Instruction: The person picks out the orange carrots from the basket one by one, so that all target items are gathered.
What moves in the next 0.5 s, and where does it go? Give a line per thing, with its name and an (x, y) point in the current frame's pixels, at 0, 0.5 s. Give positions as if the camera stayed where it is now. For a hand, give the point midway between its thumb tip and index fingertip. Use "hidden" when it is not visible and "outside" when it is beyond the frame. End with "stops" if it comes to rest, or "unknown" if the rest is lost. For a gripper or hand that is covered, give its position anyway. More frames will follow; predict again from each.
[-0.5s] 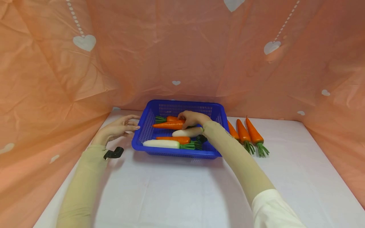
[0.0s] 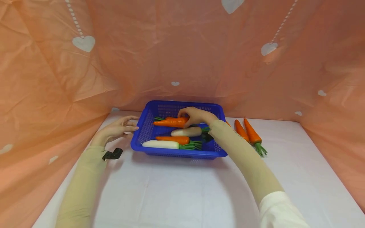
orange carrot: (173, 123) (184, 107)
right hand: (178, 123) (189, 108)

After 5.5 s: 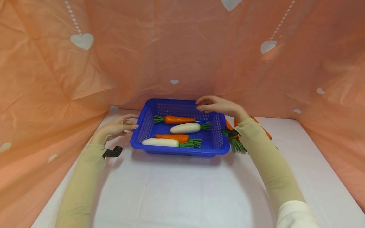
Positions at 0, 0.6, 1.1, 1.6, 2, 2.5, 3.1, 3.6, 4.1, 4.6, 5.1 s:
orange carrot: (175, 137) (175, 137) (175, 137) (174, 137) (174, 138) (175, 137) (184, 115) (226, 105) (260, 115) (272, 122) (269, 127)
right hand: (195, 107) (180, 125) (180, 131) (177, 137) (176, 139) (178, 138) (189, 117) (230, 107) (264, 119) (275, 126) (272, 132)

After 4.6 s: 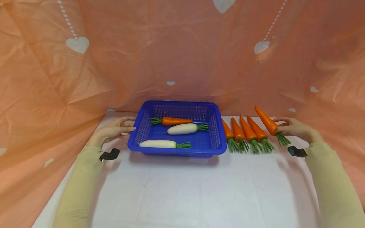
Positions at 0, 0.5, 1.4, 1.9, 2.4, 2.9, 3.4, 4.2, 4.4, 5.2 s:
orange carrot: (267, 122) (265, 127) stops
right hand: (271, 125) (268, 131) (268, 132) (272, 124) (255, 103) (215, 96) (195, 106) (184, 117) (184, 116) (181, 126)

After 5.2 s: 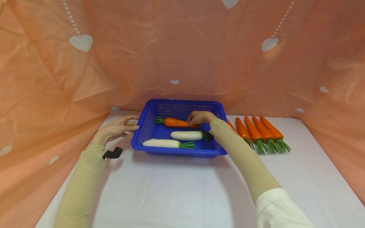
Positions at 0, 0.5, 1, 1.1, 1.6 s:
orange carrot: (177, 123) (178, 116) (187, 107) (189, 107) (200, 97)
right hand: (185, 125) (185, 112) (188, 97) (188, 96) (200, 84)

